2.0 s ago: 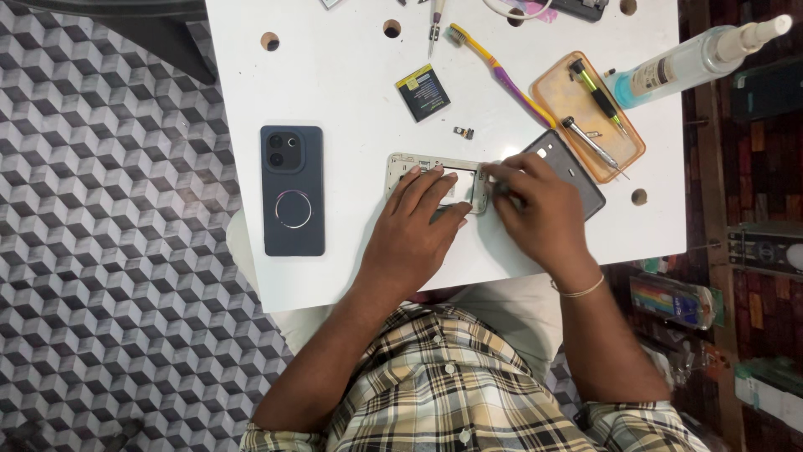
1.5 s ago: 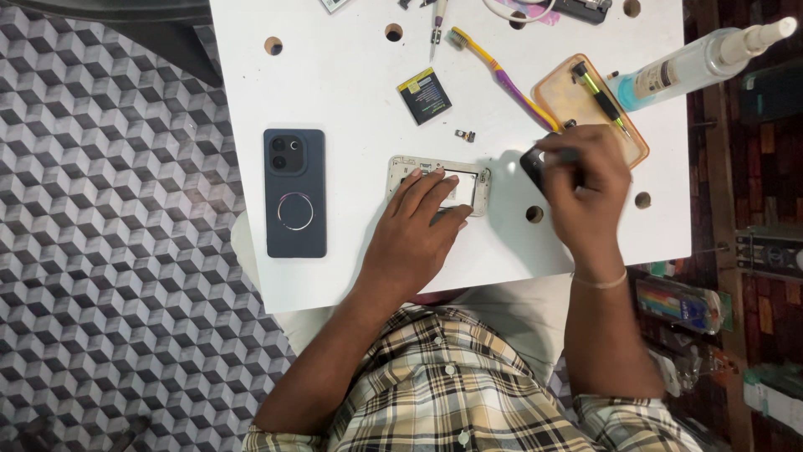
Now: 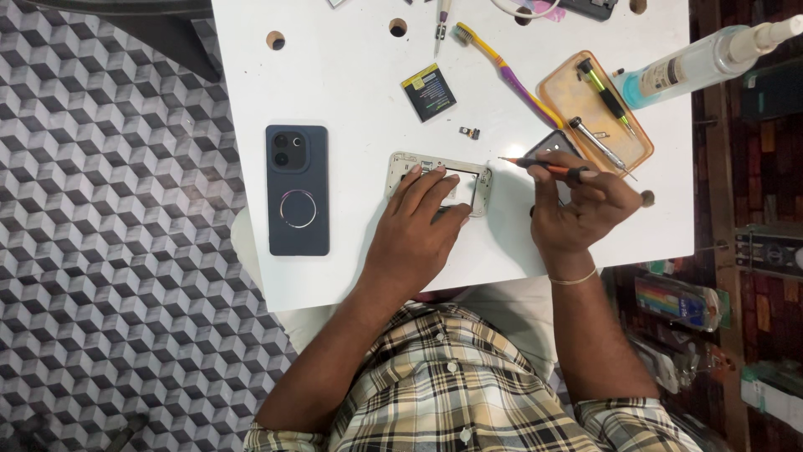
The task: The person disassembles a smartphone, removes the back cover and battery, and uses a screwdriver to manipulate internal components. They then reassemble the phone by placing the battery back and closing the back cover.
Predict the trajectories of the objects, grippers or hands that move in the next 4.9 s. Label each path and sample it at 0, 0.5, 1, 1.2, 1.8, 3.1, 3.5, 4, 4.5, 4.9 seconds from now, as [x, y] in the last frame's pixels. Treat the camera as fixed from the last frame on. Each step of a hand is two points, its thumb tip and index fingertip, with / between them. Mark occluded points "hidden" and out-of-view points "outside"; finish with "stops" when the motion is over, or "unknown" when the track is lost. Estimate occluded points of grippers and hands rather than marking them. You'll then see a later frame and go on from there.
orange and black screwdriver: [552, 168] [550, 163] [549, 160] [549, 159] [547, 160] [541, 163] [529, 176] [517, 165] [507, 163] [503, 162]
right hand: [538, 166]/[589, 173] [551, 159]/[600, 160] [546, 157]/[592, 156] [547, 156]/[593, 155] [544, 157]/[591, 158] [538, 161]/[587, 161] [513, 176]/[561, 177] [505, 178]/[547, 165] [493, 177]/[531, 158] [483, 173]/[517, 153]

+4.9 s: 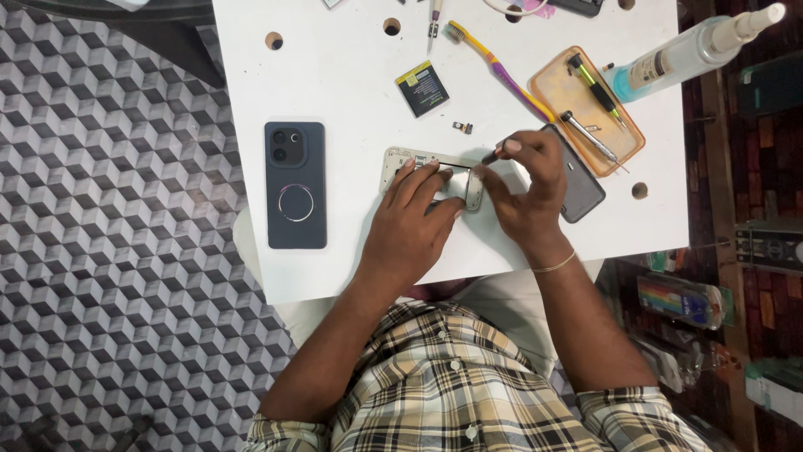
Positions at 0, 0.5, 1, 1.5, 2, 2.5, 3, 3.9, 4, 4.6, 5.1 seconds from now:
left hand: [456, 214]/[458, 203] [457, 215]/[456, 204] [454, 216]/[457, 204] [454, 216]/[458, 205] [452, 216]/[456, 205] [452, 216]/[455, 205] [455, 216]/[456, 205] [453, 216]/[455, 205] [453, 215]/[454, 206] [454, 217]/[457, 202] [452, 214]/[450, 185]
right hand: [477, 166]/[508, 144] [483, 161]/[503, 143] [484, 164]/[507, 144] [488, 164]/[519, 144] [484, 165]/[516, 151] [481, 165]/[510, 154] [490, 159]/[517, 143] [483, 168]/[516, 151] [478, 168]/[516, 150] [490, 159]/[525, 143] [476, 171]/[485, 161]

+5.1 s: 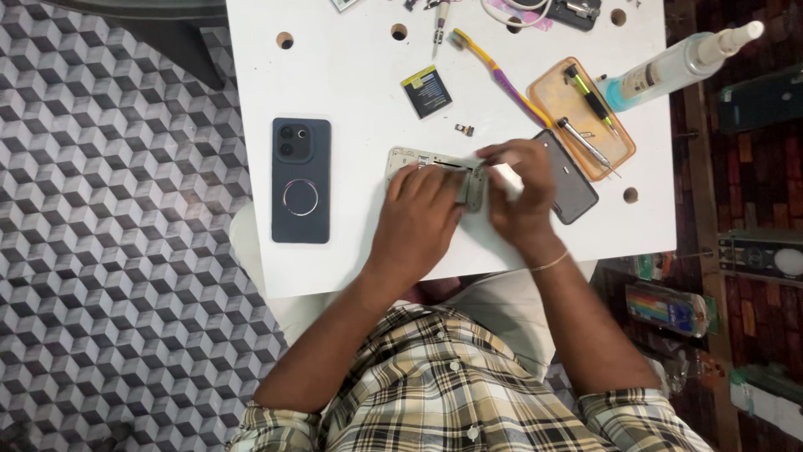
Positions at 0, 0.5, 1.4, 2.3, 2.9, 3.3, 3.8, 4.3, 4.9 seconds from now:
opened white smartphone: [435, 180] [443, 189] [451, 164] [463, 181] stops
orange and black screwdriver: [499, 157] [530, 148] [614, 188] [564, 197] [517, 254] [508, 244] [503, 239] [494, 150] [474, 161]
left hand: [459, 208]/[458, 180] [473, 194]/[462, 178] [461, 222]/[480, 199] [467, 218]/[465, 202] [489, 266]/[489, 252] [479, 258]/[475, 249] [471, 255]/[467, 243] [471, 245]/[461, 209] [470, 242]/[460, 210]
right hand: [484, 166]/[495, 153] [526, 157]/[584, 130] [599, 180]/[604, 173] [549, 205]/[552, 192] [497, 267]/[494, 267] [485, 262]/[479, 256] [481, 253]/[480, 248] [485, 161]/[486, 144] [485, 161]/[480, 142]

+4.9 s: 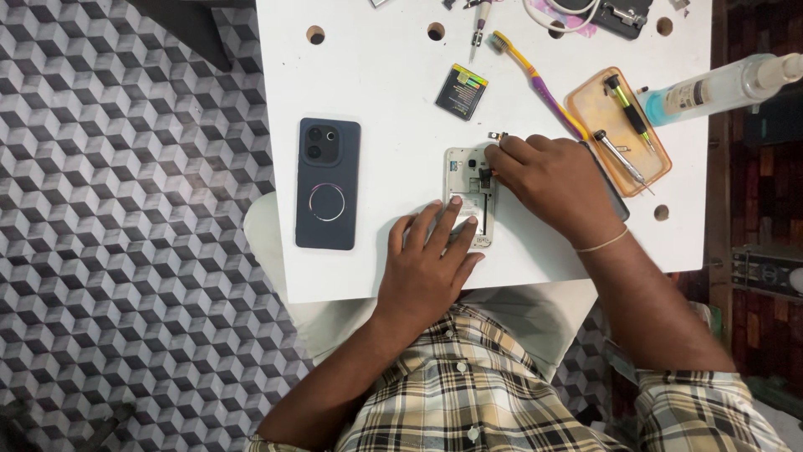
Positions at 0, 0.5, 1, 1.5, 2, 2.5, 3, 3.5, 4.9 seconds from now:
orange and black screwdriver: [487, 173] [483, 177] [479, 191] [457, 216] [462, 212] [473, 204] [492, 167] [452, 204] [464, 217]
right hand: [498, 174]/[494, 155] [510, 172]/[495, 154] [489, 195]/[483, 175] [477, 203]/[461, 188] [474, 200]/[457, 187] [467, 200]/[458, 185] [481, 182]/[470, 167] [468, 203]/[447, 191] [475, 205]/[458, 192]

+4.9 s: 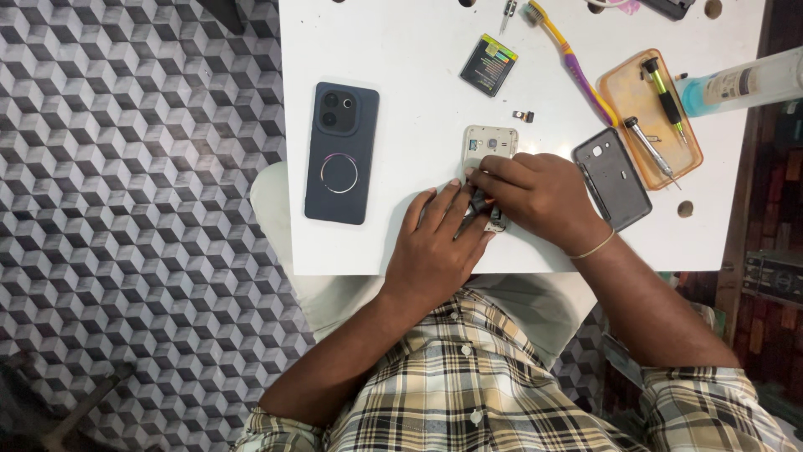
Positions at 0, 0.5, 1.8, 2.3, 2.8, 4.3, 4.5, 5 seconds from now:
opened white smartphone: [486, 178] [485, 177] [483, 180] [483, 178] [482, 179] [473, 186] [474, 188] [478, 193]
orange and black screwdriver: [482, 202] [480, 204] [481, 205] [483, 202] [612, 147] [506, 137] [503, 140] [501, 147]
left hand: [488, 239]/[481, 217] [489, 237]/[476, 220] [488, 238]/[478, 217] [486, 239]/[480, 213] [475, 219]/[454, 184] [465, 224]/[454, 162] [466, 225]/[456, 162] [479, 159]/[495, 140]
right hand: [493, 191]/[478, 175] [494, 191]/[475, 175] [487, 193]/[474, 175] [489, 197]/[475, 175] [598, 145]/[600, 118] [500, 144]/[532, 115] [499, 149]/[526, 122] [496, 158]/[525, 131]

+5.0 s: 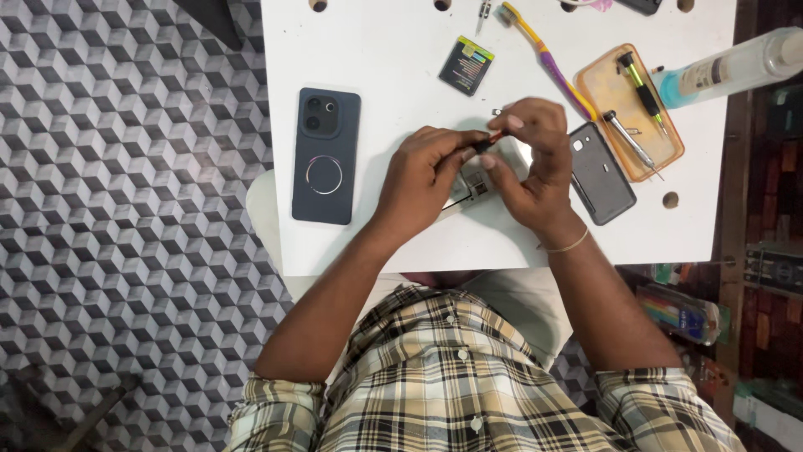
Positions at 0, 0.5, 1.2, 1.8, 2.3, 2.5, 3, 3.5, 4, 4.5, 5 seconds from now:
opened white smartphone: [467, 186] [462, 202] stops
orange and black screwdriver: [488, 141] [472, 154] [473, 155] [467, 159] [467, 162] [462, 164] [468, 161] [473, 157] [475, 156] [465, 164] [465, 159]
left hand: [468, 154]/[483, 135] [472, 169]/[474, 150] [461, 170]/[474, 145] [465, 176]/[473, 152] [465, 176]/[474, 152] [466, 170]/[464, 155] [463, 173]/[469, 149] [466, 170]/[477, 149] [462, 166]/[472, 147] [470, 171]/[468, 153] [460, 171]/[470, 151]
right hand: [485, 152]/[508, 122] [479, 159]/[486, 138] [475, 159]/[489, 144] [461, 173]/[479, 156] [470, 186]/[475, 153] [462, 173]/[472, 154] [472, 168]/[476, 151] [474, 170]/[479, 140] [476, 169]/[484, 143] [469, 177]/[471, 153] [466, 172]/[470, 147]

